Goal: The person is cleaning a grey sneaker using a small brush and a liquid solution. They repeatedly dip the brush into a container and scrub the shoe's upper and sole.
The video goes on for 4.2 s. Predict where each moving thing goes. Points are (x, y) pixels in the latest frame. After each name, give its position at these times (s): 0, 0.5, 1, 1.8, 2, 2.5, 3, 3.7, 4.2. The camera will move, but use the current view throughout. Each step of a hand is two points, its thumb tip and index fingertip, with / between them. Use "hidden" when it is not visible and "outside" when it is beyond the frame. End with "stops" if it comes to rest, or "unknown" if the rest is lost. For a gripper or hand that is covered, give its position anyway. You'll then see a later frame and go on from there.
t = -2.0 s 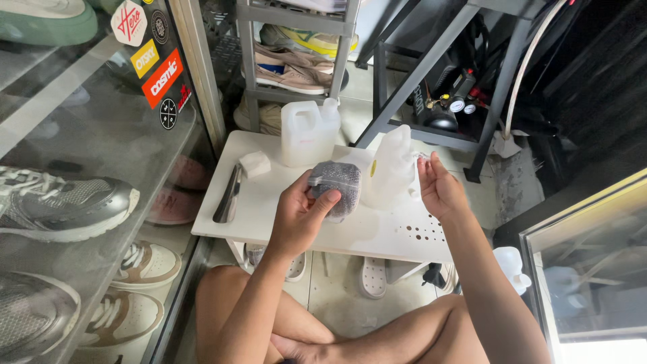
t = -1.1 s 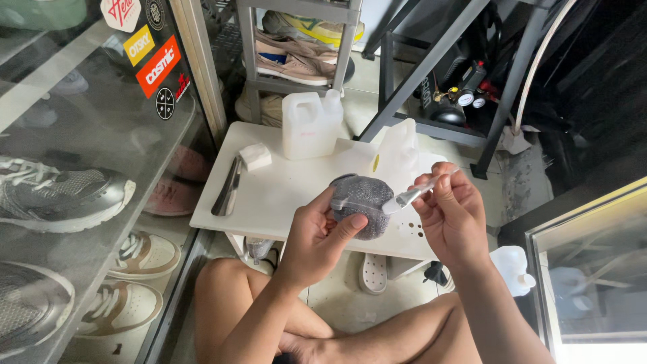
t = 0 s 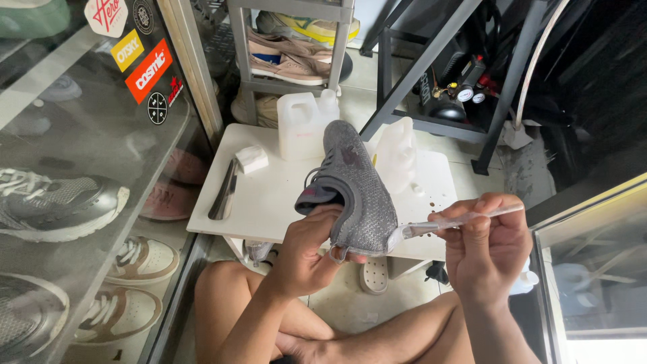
grey knit sneaker: (356, 192) (357, 190) (351, 188) (349, 187) (352, 187) (359, 190) (354, 197) (356, 207) (364, 209)
small clear-handled brush: (455, 221) (457, 204) (453, 250) (467, 245) (465, 239) (465, 201) (456, 219) (449, 246) (467, 202)
left hand: (344, 251)/(364, 255) (349, 254)/(363, 257) (353, 241)/(358, 247) (346, 259)/(358, 265) (346, 257)/(352, 267) (343, 263)/(357, 273) (358, 245)/(347, 246) (357, 216)/(354, 207) (371, 237)/(345, 239)
right hand: (478, 216)/(477, 212) (488, 202)/(488, 200) (476, 246)/(484, 244) (496, 241)/(497, 240) (495, 233)/(494, 230) (485, 196)/(489, 195) (478, 216)/(491, 221) (463, 242)/(484, 256) (490, 199)/(502, 200)

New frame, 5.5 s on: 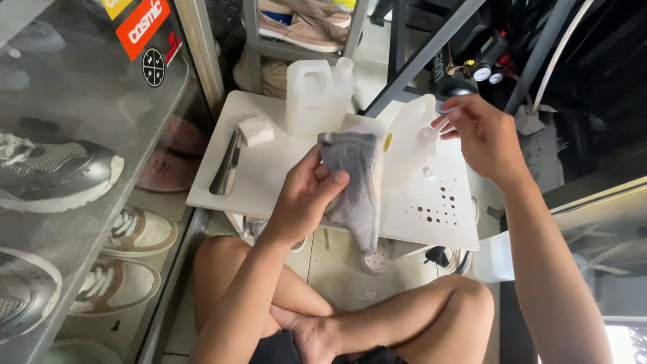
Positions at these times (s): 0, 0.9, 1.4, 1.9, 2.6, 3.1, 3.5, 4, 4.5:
grey knit sneaker: (355, 189) (352, 194) (357, 202) (363, 203) (380, 209) (395, 214) (394, 211) (405, 222) (406, 225)
small clear-handled brush: (441, 123) (435, 129) (467, 116) (452, 130) (455, 146) (453, 178) (479, 206) (518, 234) (526, 231)
left hand: (349, 168)/(350, 147) (337, 158)/(345, 155) (351, 173)/(353, 168) (365, 180)/(362, 178) (378, 191)/(375, 191) (393, 212)/(385, 212) (393, 238)/(376, 232) (400, 262)/(373, 249) (399, 269)/(373, 260)
right hand: (452, 110)/(442, 108) (433, 129)/(428, 132) (475, 110)/(478, 105) (469, 130)/(464, 128) (473, 139)/(465, 142) (471, 170)/(469, 161) (499, 198)/(501, 188) (535, 231)/(546, 222) (543, 226)/(552, 215)

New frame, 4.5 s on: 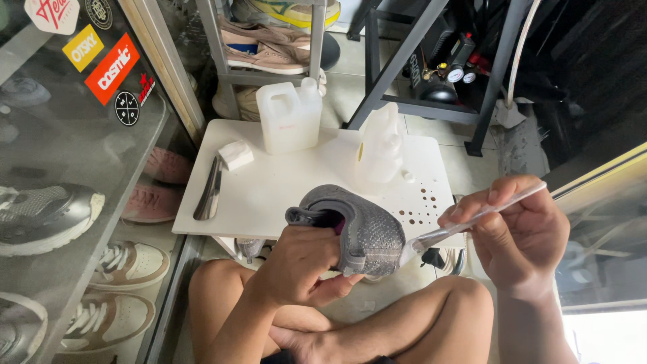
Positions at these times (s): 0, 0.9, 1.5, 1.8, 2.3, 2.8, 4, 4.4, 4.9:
grey knit sneaker: (362, 229) (361, 235) (358, 234) (359, 235) (362, 241) (355, 252) (343, 238) (334, 239) (346, 222)
small clear-handled brush: (471, 221) (474, 218) (479, 224) (476, 210) (461, 211) (449, 206) (436, 229) (433, 228) (437, 234)
left hand: (358, 271)/(334, 266) (354, 277)/(329, 273) (350, 271)/(324, 267) (348, 267)/(331, 256) (355, 256)/(342, 248) (351, 244)/(342, 244) (333, 211)/(327, 218) (323, 205)/(318, 213) (343, 226)/(337, 221)
right hand: (484, 215)/(491, 204) (499, 206)/(502, 197) (504, 214)/(509, 210) (494, 204)/(510, 206) (480, 207)/(490, 204) (471, 203)/(476, 196) (446, 234)/(476, 225) (444, 227)/(450, 226) (450, 231)/(460, 240)

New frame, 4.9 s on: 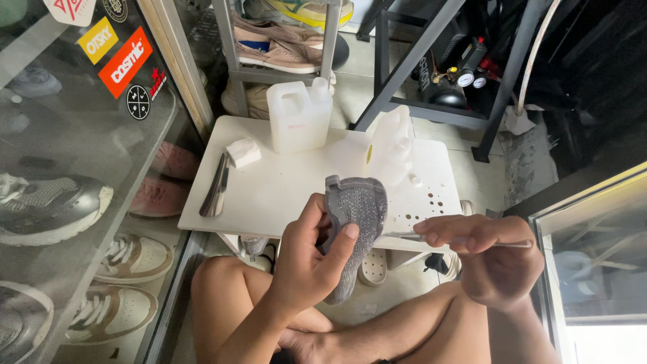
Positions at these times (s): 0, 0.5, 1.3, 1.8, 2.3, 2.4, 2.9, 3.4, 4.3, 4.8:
grey knit sneaker: (357, 224) (361, 216) (368, 230) (356, 227) (359, 226) (356, 225) (356, 219) (349, 232) (359, 239) (346, 227)
small clear-handled brush: (450, 240) (476, 237) (495, 220) (508, 206) (485, 214) (478, 215) (465, 226) (429, 240) (453, 194) (428, 127)
left hand: (354, 228)/(347, 223) (363, 244)/(345, 238) (368, 269)/(343, 270) (355, 269)/(330, 271) (357, 263)/(341, 262) (357, 261)/(340, 259) (353, 243)/(334, 235) (342, 212)/(332, 219) (351, 230)/(345, 230) (327, 210)/(328, 172)
right hand: (462, 237)/(473, 247) (480, 232)/(504, 241) (512, 219)/(530, 215) (535, 188)/(542, 190) (506, 206)/(518, 201) (495, 207)/(504, 201) (475, 228)/(492, 225) (441, 243)/(453, 244) (463, 192)/(473, 192) (436, 128)/(443, 110)

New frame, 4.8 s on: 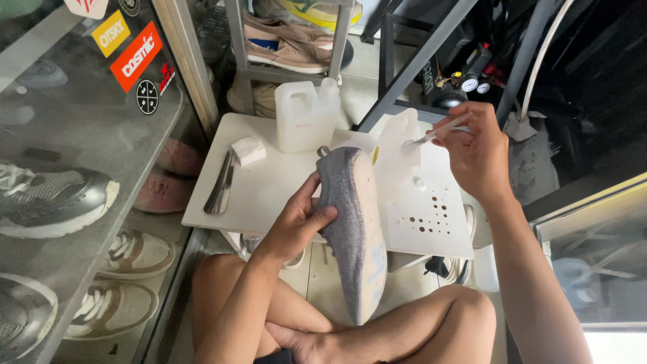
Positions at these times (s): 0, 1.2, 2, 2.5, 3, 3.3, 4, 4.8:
grey knit sneaker: (354, 227) (334, 224) stops
small clear-handled brush: (439, 130) (420, 140) (455, 131) (432, 147) (405, 185) (388, 199) (381, 211) (376, 233)
left hand: (336, 210)/(337, 173) (326, 194)/(336, 177) (329, 192)/(339, 183) (331, 200)/(336, 179) stops
right hand: (446, 131)/(455, 114) (424, 133)/(420, 134) (468, 125)/(473, 125) (447, 142)/(440, 149) (430, 175)/(424, 176) (401, 197)/(402, 193) (391, 206)/(393, 203) (384, 224)/(390, 223)

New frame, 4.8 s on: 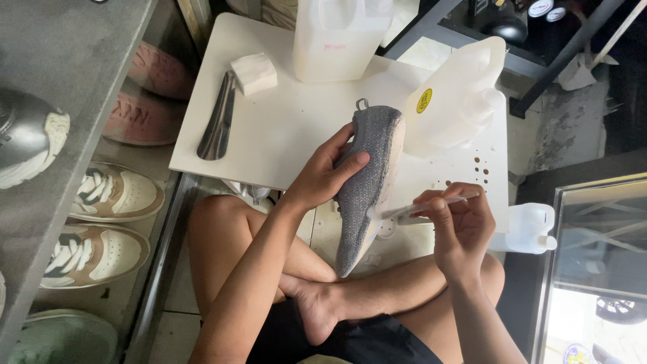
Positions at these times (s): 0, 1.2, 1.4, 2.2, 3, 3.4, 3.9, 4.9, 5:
small clear-handled brush: (423, 206) (431, 186) (436, 178) (451, 153) (472, 114) (460, 133) (453, 142) (451, 169) (450, 167)
left hand: (369, 158)/(374, 126) (370, 158)/(376, 125) (370, 158)/(378, 125) (368, 159)/(381, 130) (368, 160)/(382, 138) stops
right hand: (436, 198)/(442, 196) (444, 178)/(443, 181) (449, 169)/(450, 173) (469, 141)/(471, 150) (486, 101)/(490, 116) (473, 128)/(481, 132) (465, 135)/(477, 138) (461, 166)/(473, 167) (462, 164)/(472, 166)

